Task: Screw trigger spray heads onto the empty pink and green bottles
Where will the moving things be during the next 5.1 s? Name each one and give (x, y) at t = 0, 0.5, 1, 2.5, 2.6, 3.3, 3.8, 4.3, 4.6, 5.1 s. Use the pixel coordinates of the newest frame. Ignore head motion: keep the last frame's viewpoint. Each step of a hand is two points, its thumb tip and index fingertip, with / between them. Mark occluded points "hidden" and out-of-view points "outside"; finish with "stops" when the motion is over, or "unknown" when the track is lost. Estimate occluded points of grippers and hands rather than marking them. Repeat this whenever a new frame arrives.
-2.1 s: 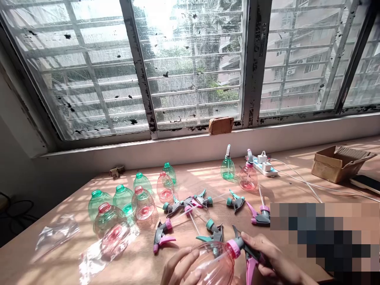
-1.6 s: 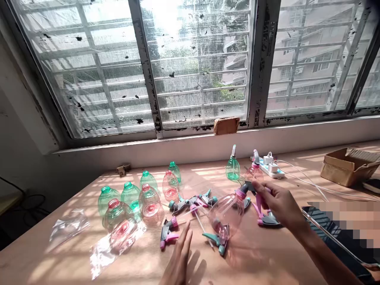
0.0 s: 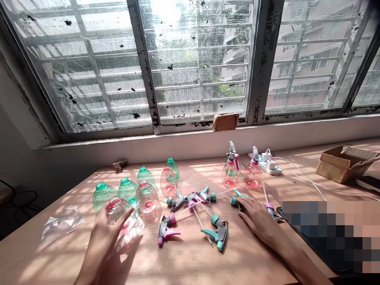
translucent pink bottle: (119, 219) (177, 253) (190, 247) (204, 262) (204, 259) (200, 253) (201, 255) (205, 251) (204, 253) (200, 248)
pink and grey trigger spray head: (271, 211) (271, 211) (258, 219) (276, 201) (275, 201) (240, 233) (246, 248) (248, 234) (254, 240) (248, 245)
left hand: (131, 206)/(116, 201) (158, 236)/(185, 236) (176, 238)/(182, 220) (193, 259)/(196, 240) (193, 260)/(196, 241) outside/(186, 230) (197, 265)/(188, 227) (210, 277)/(192, 230) (206, 273)/(191, 228) (195, 252)/(188, 224)
right hand: (241, 211)/(234, 201) (248, 224)/(241, 210) (255, 227)/(251, 215) (282, 207)/(272, 211) (282, 209)/(271, 212) (241, 238)/(236, 245) (243, 248)/(233, 239) (241, 236)/(235, 222) (247, 242)/(245, 209) (237, 251)/(231, 225)

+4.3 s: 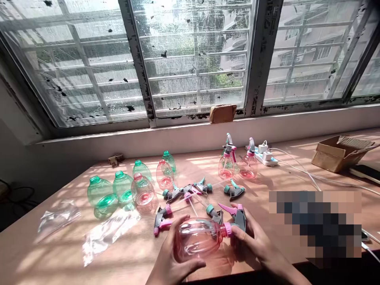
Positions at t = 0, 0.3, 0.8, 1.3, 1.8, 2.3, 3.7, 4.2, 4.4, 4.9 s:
translucent pink bottle: (198, 238) (198, 240) (193, 236) (193, 237) (195, 232) (193, 230) (191, 232) (194, 237) stops
pink and grey trigger spray head: (237, 221) (241, 226) (236, 230) (235, 236) (236, 236) (240, 236) (232, 230) (241, 243) (241, 247) (239, 259)
left hand: (202, 262)/(187, 219) (198, 258)/(185, 217) (188, 239)/(182, 214) (187, 240)/(182, 212) (190, 233)/(180, 210) (187, 230)/(181, 210) (188, 237)/(178, 210) (195, 242)/(183, 212) (192, 241)/(182, 211) (193, 240)/(183, 211)
right hand: (233, 224)/(228, 211) (238, 229)/(239, 199) (229, 237)/(225, 213) (232, 240)/(225, 235) (237, 228)/(226, 225) (237, 245)/(224, 219) (233, 234)/(230, 241) (237, 225)/(230, 214) (242, 225)/(228, 218) (236, 234)/(228, 239)

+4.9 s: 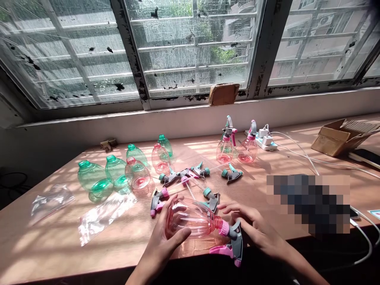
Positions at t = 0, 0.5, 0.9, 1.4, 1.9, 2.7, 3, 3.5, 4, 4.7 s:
translucent pink bottle: (189, 219) (191, 220) (185, 212) (199, 188) (200, 203) (187, 216) (192, 234) (193, 214) (193, 221) (191, 194)
pink and grey trigger spray head: (233, 239) (232, 240) (228, 219) (246, 207) (253, 214) (242, 220) (240, 219) (249, 218) (248, 224) (235, 205)
left hand: (188, 223)/(178, 195) (188, 225)/(179, 194) (181, 220)/(167, 191) (196, 223)/(190, 184) (180, 226)/(176, 178) (157, 256)/(159, 201) outside/(163, 267) (160, 260)/(157, 183) (153, 219)/(171, 181) (181, 216)/(167, 165)
right hand: (231, 215)/(223, 220) (226, 189)/(216, 190) (199, 176)/(197, 185) (212, 158)/(208, 173) (219, 162)/(217, 177) (229, 169)/(228, 189) (226, 173)/(228, 195) (228, 167)/(229, 190) (218, 165)/(218, 189) (231, 167)/(227, 185)

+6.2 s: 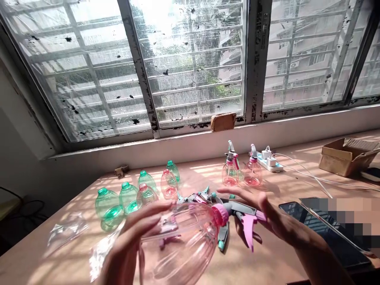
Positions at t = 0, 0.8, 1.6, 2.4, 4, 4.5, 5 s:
translucent pink bottle: hidden (191, 237) (241, 181) (264, 188) stops
pink and grey trigger spray head: (242, 216) (261, 200) (267, 169) (263, 164) stops
translucent pink bottle: (147, 197) (147, 197) (147, 197) (151, 202) (162, 221) (175, 217) (178, 221)
pink and grey trigger spray head: (168, 230) (168, 230) (168, 230) (168, 230) (250, 173) (280, 180) (254, 191)
right hand: (249, 194)/(216, 197) (278, 205)/(249, 196) (269, 170)/(269, 167) (272, 167)/(270, 158) (254, 178)/(262, 176) (265, 180)/(266, 170) unknown

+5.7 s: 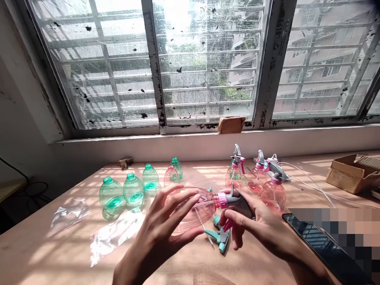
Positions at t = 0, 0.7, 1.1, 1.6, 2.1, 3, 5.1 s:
translucent pink bottle: (190, 211) (184, 222) (180, 234) (184, 227) (180, 227) (187, 231) (182, 211)
pink and grey trigger spray head: (234, 206) (235, 219) (243, 234) (230, 207) (222, 212) (238, 212) (233, 216)
left hand: (197, 225)/(200, 196) (191, 241)/(192, 201) (190, 263)/(191, 210) (191, 250)/(191, 204) (186, 238)/(189, 205) (197, 260)/(196, 210) (158, 217)/(171, 180)
right hand: (226, 204)/(219, 196) (244, 212)/(225, 206) (247, 236)/(224, 215) (231, 223)/(228, 186) (225, 213)/(230, 227) (244, 217)/(226, 202) (242, 224)/(235, 218)

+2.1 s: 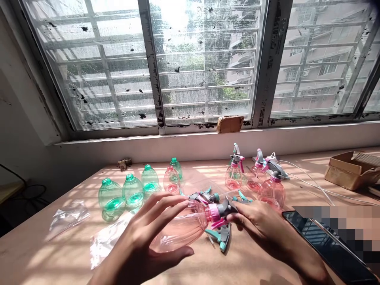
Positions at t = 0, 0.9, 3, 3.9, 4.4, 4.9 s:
translucent pink bottle: (180, 227) (187, 231) (181, 211) (186, 231) (206, 165) (210, 168)
pink and grey trigger spray head: (221, 211) (238, 211) (232, 215) (242, 207) (212, 148) (211, 152)
left hand: (186, 239)/(189, 205) (197, 260)/(196, 210) (158, 218)/(170, 181) (189, 266)/(164, 202) (167, 206)/(165, 181) (154, 203)/(157, 191)
right hand: (225, 212)/(230, 226) (244, 216)/(226, 201) (242, 223)/(234, 217) (252, 203)/(233, 207) (209, 148)/(211, 149) (207, 154)/(211, 150)

